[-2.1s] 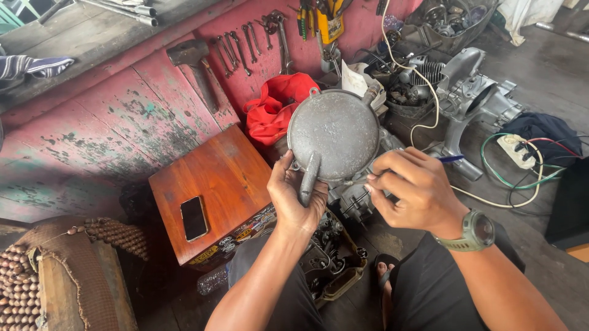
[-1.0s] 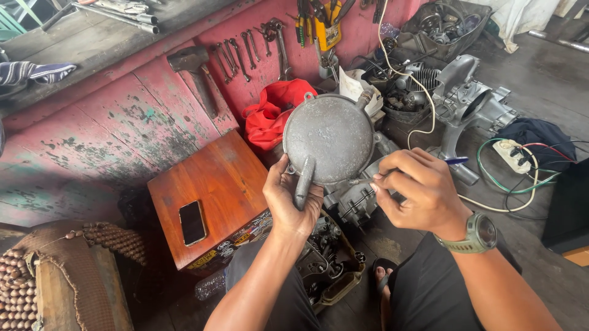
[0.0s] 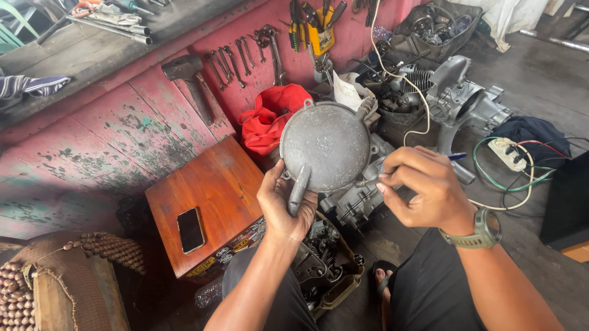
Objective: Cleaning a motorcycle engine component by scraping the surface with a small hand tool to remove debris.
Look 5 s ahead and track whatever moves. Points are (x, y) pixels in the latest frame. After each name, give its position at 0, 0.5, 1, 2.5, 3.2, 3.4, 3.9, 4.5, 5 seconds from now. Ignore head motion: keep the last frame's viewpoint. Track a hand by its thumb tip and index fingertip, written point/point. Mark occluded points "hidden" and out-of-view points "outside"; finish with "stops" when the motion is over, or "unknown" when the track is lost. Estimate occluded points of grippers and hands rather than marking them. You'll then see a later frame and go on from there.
round grey metal engine cover: (326, 147) (328, 147) (334, 154) (331, 149) (324, 145) (326, 147) (316, 141) (310, 142) (319, 145)
thin scraping tool with blue handle: (418, 167) (426, 166) (435, 164) (413, 172) (378, 193) (373, 192) (382, 185) (403, 172) (443, 154)
left hand: (279, 159)/(300, 154) (282, 158)/(301, 154) (292, 162)/(300, 156) (288, 162)/(304, 160) (282, 162)/(300, 158) (284, 161)/(302, 158) (277, 160)/(293, 154) (272, 161)/(286, 154) (266, 161)/(288, 155)
right hand: (383, 177)/(390, 189) (387, 178)/(396, 187) (398, 179)/(411, 186) (378, 181)/(388, 195) (349, 195)/(355, 211) (342, 194)/(349, 211) (353, 185)/(357, 199) (372, 173)/(376, 186) (412, 149)/(423, 155)

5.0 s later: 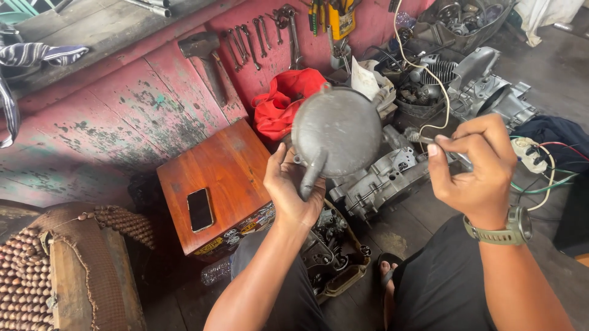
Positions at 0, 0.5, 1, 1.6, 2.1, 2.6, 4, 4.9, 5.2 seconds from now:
round grey metal engine cover: (337, 132) (362, 151) (366, 156) (372, 158) (375, 159) (375, 161) (379, 164) (380, 175) (382, 175)
thin scraping tool with blue handle: (469, 148) (437, 160) (402, 178) (432, 163) (431, 165) (443, 160) (462, 155) stops
left hand: (282, 146)/(304, 141) (295, 149)/(329, 157) (310, 153)/(355, 163) (321, 158)/(355, 177) (324, 159)/(359, 172) (328, 162)/(347, 188) (341, 166)/(340, 201) (346, 167)/(337, 196) (344, 169)/(354, 193)
right hand: (436, 142)/(447, 148) (405, 163)/(409, 157) (370, 184)/(369, 187) (397, 160)/(402, 175) (390, 164)/(399, 182) (407, 155)/(411, 170) (412, 161)/(430, 170) (407, 166)/(431, 168) (408, 169)/(427, 167)

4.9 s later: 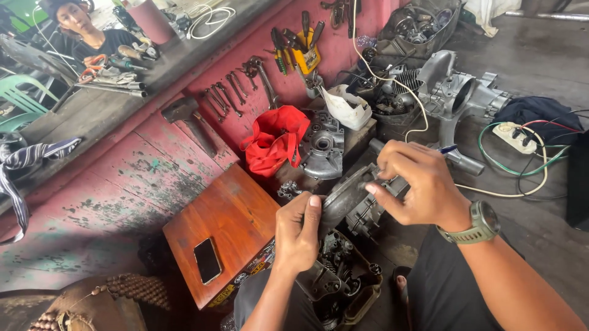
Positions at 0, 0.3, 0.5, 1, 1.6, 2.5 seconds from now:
round grey metal engine cover: (348, 197) (351, 197) (349, 198) (348, 193) (346, 190) (336, 184)
thin scraping tool with blue handle: (412, 163) (412, 163) (397, 174) (410, 164) (396, 170) (369, 183)
left hand: (314, 197)/(315, 225) (314, 198)/(330, 218) (319, 199)/(334, 218) (314, 199)/(329, 212) (320, 199)/(330, 212) (316, 196)/(324, 208)
right hand: (367, 184)/(391, 181) (370, 187)/(387, 182) (358, 203)/(371, 199) (372, 180)/(387, 177) (360, 184)/(362, 179) (353, 187)/(334, 177)

